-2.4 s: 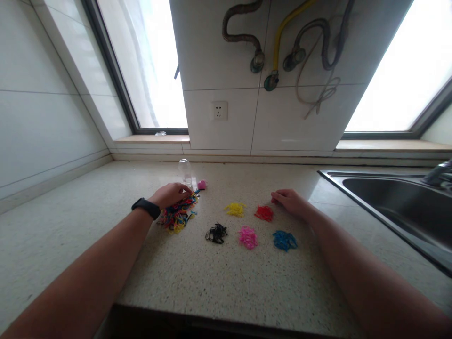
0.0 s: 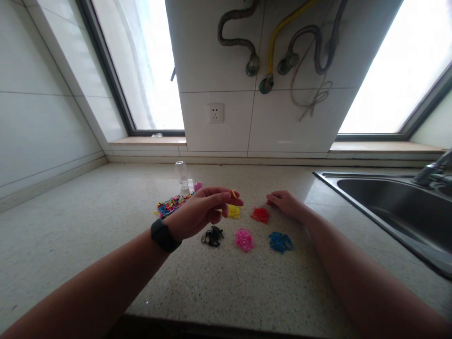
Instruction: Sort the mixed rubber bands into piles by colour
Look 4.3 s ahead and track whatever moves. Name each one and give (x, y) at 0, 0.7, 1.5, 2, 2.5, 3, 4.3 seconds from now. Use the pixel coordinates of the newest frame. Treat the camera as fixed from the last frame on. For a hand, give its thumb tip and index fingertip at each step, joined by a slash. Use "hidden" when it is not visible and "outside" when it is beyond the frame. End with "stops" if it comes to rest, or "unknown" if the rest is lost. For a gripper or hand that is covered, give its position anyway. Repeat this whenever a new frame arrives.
yellow rubber band: (234, 194) (230, 206) hidden hidden hidden hidden hidden
left hand: (231, 195)/(238, 197) (226, 205)/(232, 208) (232, 215)/(235, 221) (257, 278)/(254, 278) (269, 338)/(269, 324) outside/(269, 326) (271, 335)/(266, 326)
right hand: (266, 196)/(269, 206) (266, 196)/(268, 206) (266, 197)/(268, 207) (266, 197)/(269, 206) (261, 198)/(260, 202) (204, 209)/(202, 209) (255, 195)/(254, 194)

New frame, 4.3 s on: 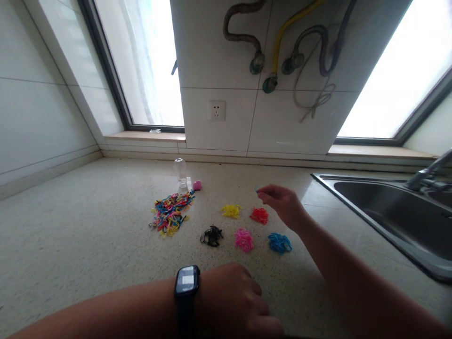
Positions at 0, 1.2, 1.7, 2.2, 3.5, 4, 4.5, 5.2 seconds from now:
blue rubber band: (258, 191) (271, 202) (275, 233) (283, 240) hidden hidden hidden hidden
red rubber band: hidden hidden hidden hidden hidden hidden (188, 191) (231, 186)
left hand: (271, 336)/(265, 328) outside/(265, 326) outside/(263, 326) outside/(263, 327) (188, 191)/(185, 192) (187, 195)/(183, 194) (189, 190)/(186, 190) (225, 187)/(225, 185)
right hand: (256, 195)/(255, 194) (269, 207)/(269, 206) (279, 232)/(278, 233) (287, 241)/(284, 240) (270, 209)/(269, 212) (269, 208)/(269, 212) stops

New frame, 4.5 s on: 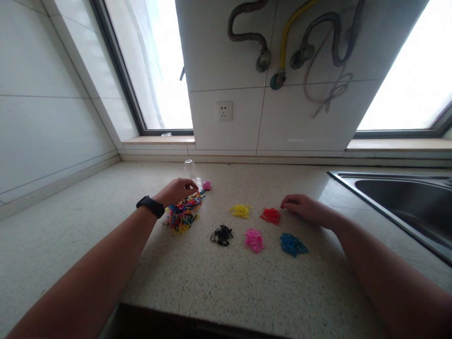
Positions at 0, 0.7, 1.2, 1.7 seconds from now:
red rubber band: (198, 191) (239, 186) (257, 191) (263, 207)
left hand: (199, 191)/(196, 191) (233, 187)/(234, 185) (249, 191)/(249, 189) (263, 205)/(257, 205)

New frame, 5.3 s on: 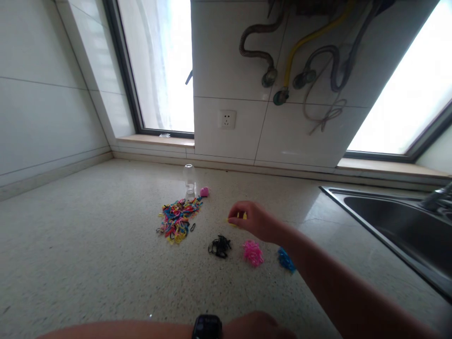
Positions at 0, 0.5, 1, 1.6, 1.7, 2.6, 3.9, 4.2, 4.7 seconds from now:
yellow rubber band: (230, 223) (264, 204) (265, 204) (249, 213) (247, 217) (242, 223) hidden hidden hidden
right hand: (230, 221)/(230, 223) (266, 206)/(266, 207) (268, 208)/(268, 209) (251, 212)/(251, 213) (251, 217)/(250, 217) (244, 221)/(243, 221) (248, 230)/(240, 233) (249, 230)/(239, 230) (272, 209)/(261, 207)

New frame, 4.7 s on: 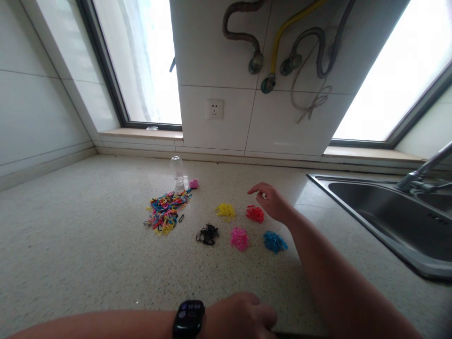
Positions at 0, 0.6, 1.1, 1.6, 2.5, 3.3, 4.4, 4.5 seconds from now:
red rubber band: hidden hidden hidden hidden hidden (199, 184) (250, 201) (257, 209)
left hand: outside (271, 337)/(275, 332) (191, 187)/(193, 187) (174, 200)/(174, 199) (175, 199)/(174, 197) (198, 186)/(196, 189) (250, 207)/(245, 213) (257, 215)/(251, 218)

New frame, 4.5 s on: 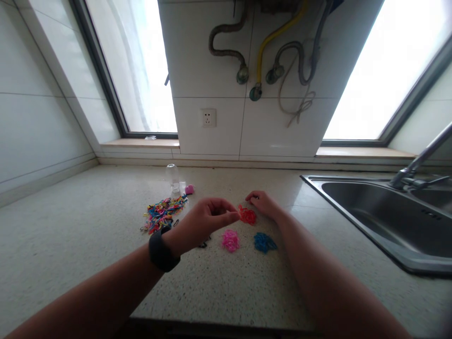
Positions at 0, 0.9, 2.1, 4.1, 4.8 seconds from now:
black rubber band: (176, 222) (176, 222) (176, 222) (176, 222) (202, 209)
left hand: (240, 216)/(237, 219) (249, 223)/(244, 225) outside unknown
right hand: (252, 199)/(246, 200) (252, 200)/(246, 201) (253, 200)/(247, 201) (181, 218)/(179, 219) (206, 211)/(205, 212)

